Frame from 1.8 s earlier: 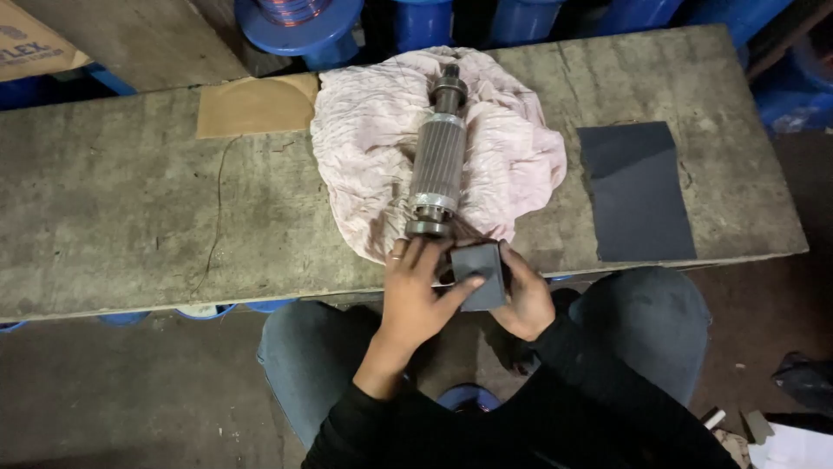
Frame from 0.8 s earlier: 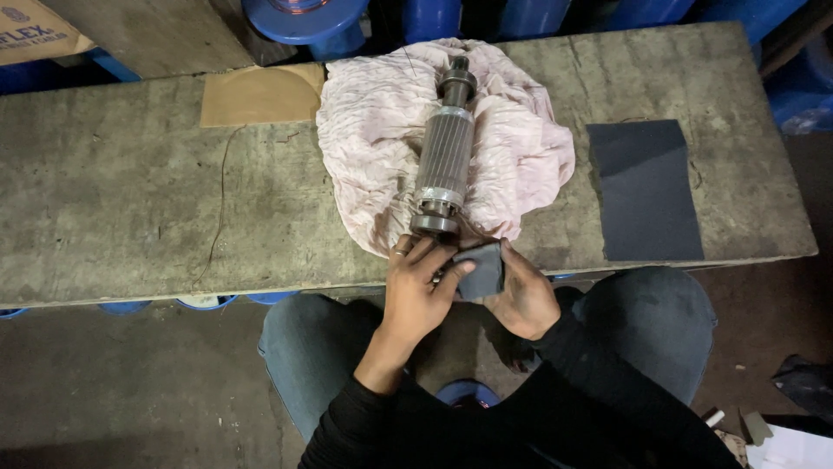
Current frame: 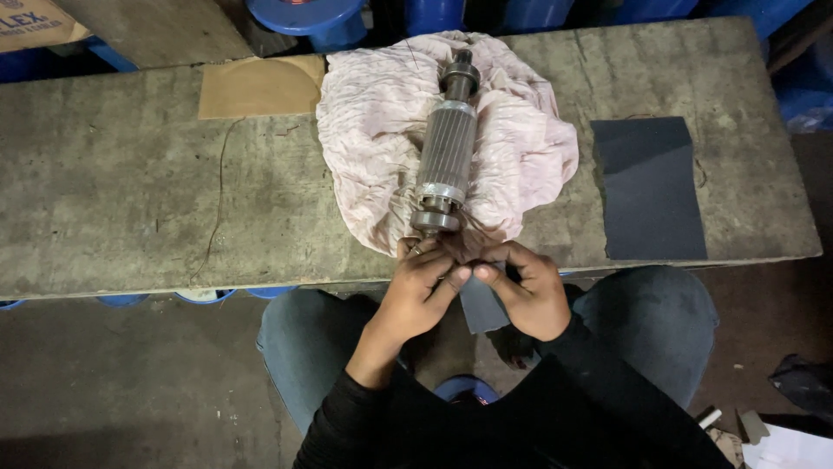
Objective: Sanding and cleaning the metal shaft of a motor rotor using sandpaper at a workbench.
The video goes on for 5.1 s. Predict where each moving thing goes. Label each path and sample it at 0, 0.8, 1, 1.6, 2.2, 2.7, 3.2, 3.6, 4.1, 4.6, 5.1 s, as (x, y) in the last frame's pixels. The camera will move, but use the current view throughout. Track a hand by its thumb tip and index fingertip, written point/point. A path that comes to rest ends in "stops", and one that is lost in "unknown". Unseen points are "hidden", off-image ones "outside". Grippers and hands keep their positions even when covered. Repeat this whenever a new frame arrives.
metal motor rotor with shaft: (445, 160) (445, 160) (445, 160) (442, 162) (443, 163) (440, 163) (428, 160) stops
small folded gray sandpaper: (484, 298) (491, 308) (489, 311) (469, 274) (452, 262) (435, 272) (420, 270) (424, 287) (429, 273) (426, 288) (428, 285)
left hand: (467, 268)/(446, 290) (477, 265)/(466, 291) (472, 269)/(465, 285) (402, 226)/(410, 241) (384, 247)/(419, 238) (367, 255)/(431, 241) (368, 245)/(422, 236) (372, 249)/(424, 240) (375, 257)/(426, 240) (380, 258)/(427, 239) (379, 259)/(419, 239)
right hand: (478, 266)/(477, 260) (486, 264)/(489, 291) (492, 271)/(483, 280) (456, 277)/(451, 258) (454, 273)/(443, 240) (430, 284)/(423, 257) (429, 279)/(415, 248) (431, 303)/(417, 287) (436, 284)/(425, 267) (432, 298)/(421, 281) (433, 298)/(422, 282)

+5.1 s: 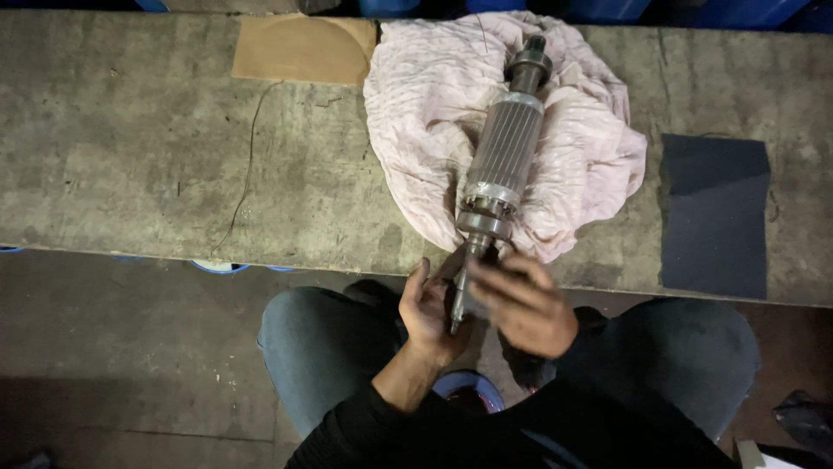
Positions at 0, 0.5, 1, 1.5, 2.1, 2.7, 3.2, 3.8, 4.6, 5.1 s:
small folded gray sandpaper: (476, 294) (476, 287) (478, 287) (480, 288) (478, 280) (479, 277) (475, 298) (472, 299) (476, 274) (476, 279)
left hand: (425, 259)/(470, 242) (423, 257)/(470, 242) (434, 255)/(460, 265) (436, 257)/(462, 261) (434, 248)/(469, 243) (435, 248)/(464, 245) (434, 253)/(474, 238) (434, 256)/(472, 241) (439, 256)/(467, 254) (436, 257)/(471, 247)
right hand: (481, 309)/(470, 290) (474, 303)/(468, 281) (479, 303)/(471, 286) (479, 306)/(469, 286) (482, 291)/(473, 273) (485, 292)/(471, 274) (478, 313)/(466, 292) (479, 312)/(464, 291) (483, 288)/(473, 270) (478, 298)/(466, 280)

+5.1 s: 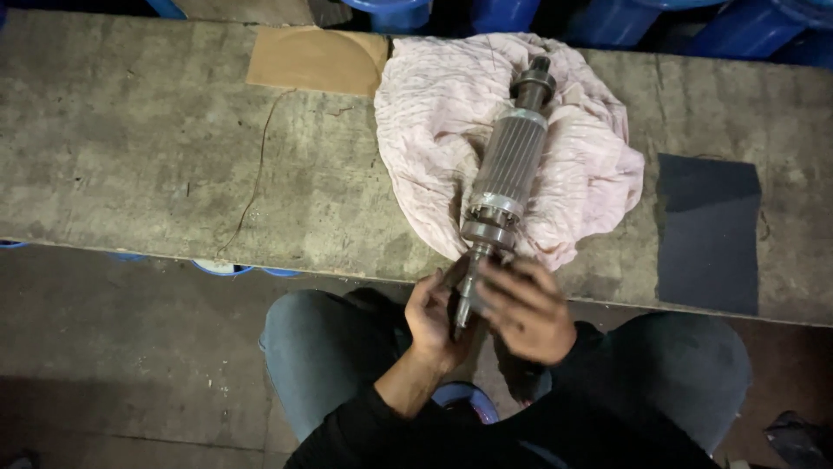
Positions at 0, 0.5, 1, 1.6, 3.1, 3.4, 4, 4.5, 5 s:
left hand: (440, 265)/(475, 257) (439, 262)/(470, 256) (442, 258)/(461, 267) (442, 271)/(473, 257) (443, 268)/(473, 263) (446, 273)/(469, 266) (442, 274)/(464, 276) (445, 265)/(465, 270) (446, 273)/(458, 281)
right hand: (481, 306)/(469, 289) (478, 317)/(466, 295) (488, 300)/(477, 281) (491, 299)/(480, 281) (473, 292)/(464, 293) (477, 295)/(464, 295) (479, 291)/(474, 291) (483, 296)/(484, 305) (492, 289)/(490, 303)

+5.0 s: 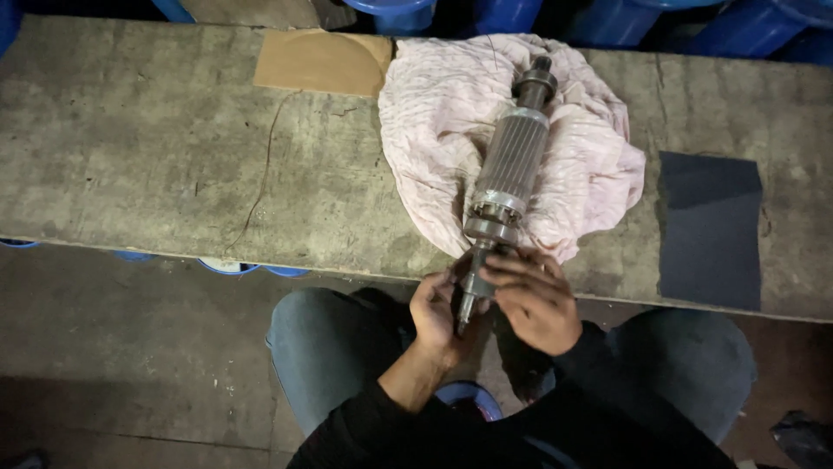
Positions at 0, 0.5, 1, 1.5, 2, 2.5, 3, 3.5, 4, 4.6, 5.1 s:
metal motor rotor with shaft: (509, 173) (509, 175) (518, 152) (529, 142) (530, 135) (535, 142) (531, 130) stops
small folded gray sandpaper: (482, 278) (482, 288) (498, 257) (525, 249) (530, 246) (523, 249) (521, 254) (523, 244) (523, 241) (523, 253) (527, 246)
crumpled pink cloth: (500, 147) (500, 147) (506, 143) (514, 131) (515, 121) stops
left hand: (449, 270)/(461, 278) (442, 267)/(469, 263) (460, 218)/(495, 209) (481, 186)/(495, 200) (449, 187)/(484, 212) (446, 178)/(502, 210) (450, 185)/(484, 208) (461, 186)/(500, 207) (448, 181)/(499, 205) stops
right hand: (494, 285)/(493, 299) (489, 300)/(484, 309) (499, 265)/(506, 268) (508, 258)/(521, 253) (515, 252)/(532, 257) (515, 255)/(532, 258) (512, 264)/(528, 266) (512, 254)/(526, 257) (517, 248)/(530, 248) (516, 261)/(531, 266) (521, 251)/(534, 257)

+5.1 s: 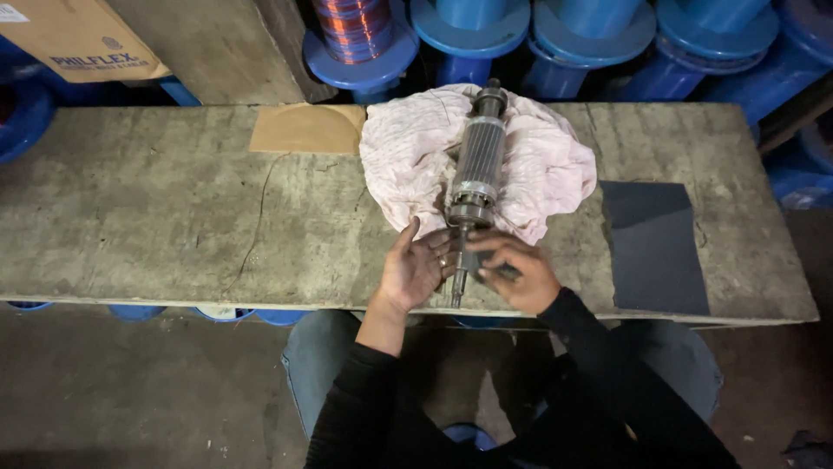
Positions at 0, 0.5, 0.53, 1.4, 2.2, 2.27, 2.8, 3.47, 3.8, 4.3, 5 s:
small folded gray sandpaper: (482, 263) (481, 277) (483, 271) (483, 271) (531, 242) (530, 243) (486, 256) (481, 259) (480, 264) (481, 257) (472, 268)
left hand: (410, 214)/(458, 228) (410, 217)/(455, 231) (411, 216)/(455, 231) (415, 213)/(459, 228) (475, 241)/(459, 229) (473, 236)/(464, 230) (474, 272)/(467, 229) (475, 271)/(463, 228) (470, 270)/(464, 232) (479, 268)/(460, 224) (464, 274)/(467, 237)
right hand: (478, 268)/(489, 272) (473, 281)/(487, 284) (475, 274)/(488, 279) (475, 277)/(489, 277) (534, 245)/(540, 248) (526, 251)/(532, 246) (488, 260)/(478, 251) (489, 262)/(472, 246) (488, 271)/(469, 254) (487, 251)/(472, 237) (475, 280)/(459, 257)

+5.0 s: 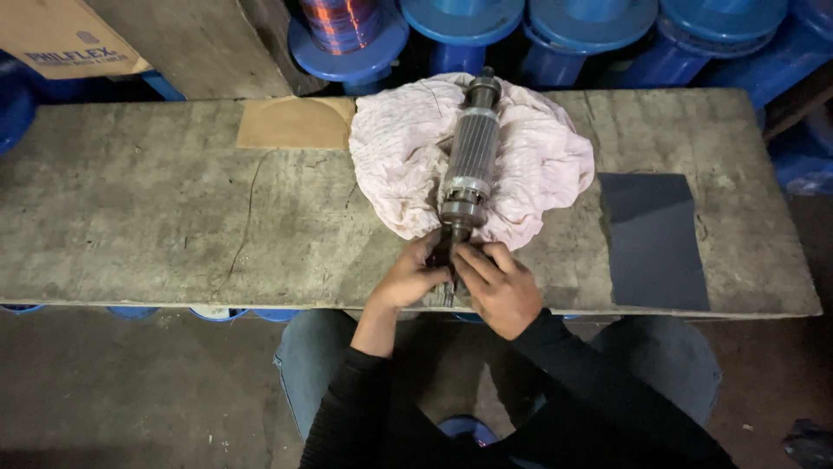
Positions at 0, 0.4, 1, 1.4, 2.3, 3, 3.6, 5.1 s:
small folded gray sandpaper: (465, 266) (468, 252) (468, 261) (468, 251) (470, 253) (542, 230) (489, 249) (475, 264)
left hand: (457, 271)/(460, 233) (464, 269)/(461, 230) (459, 270)/(457, 229) (462, 270)/(460, 231) (467, 272)/(459, 228) (462, 246)/(453, 228) (468, 252)/(453, 225) (462, 262)/(452, 222)
right hand: (469, 277)/(451, 254) (471, 258)/(459, 237) (472, 270)/(456, 249) (475, 259)/(460, 240) (474, 256)/(461, 237) (530, 225)/(520, 211) (487, 244)/(474, 220) (486, 285)/(464, 248)

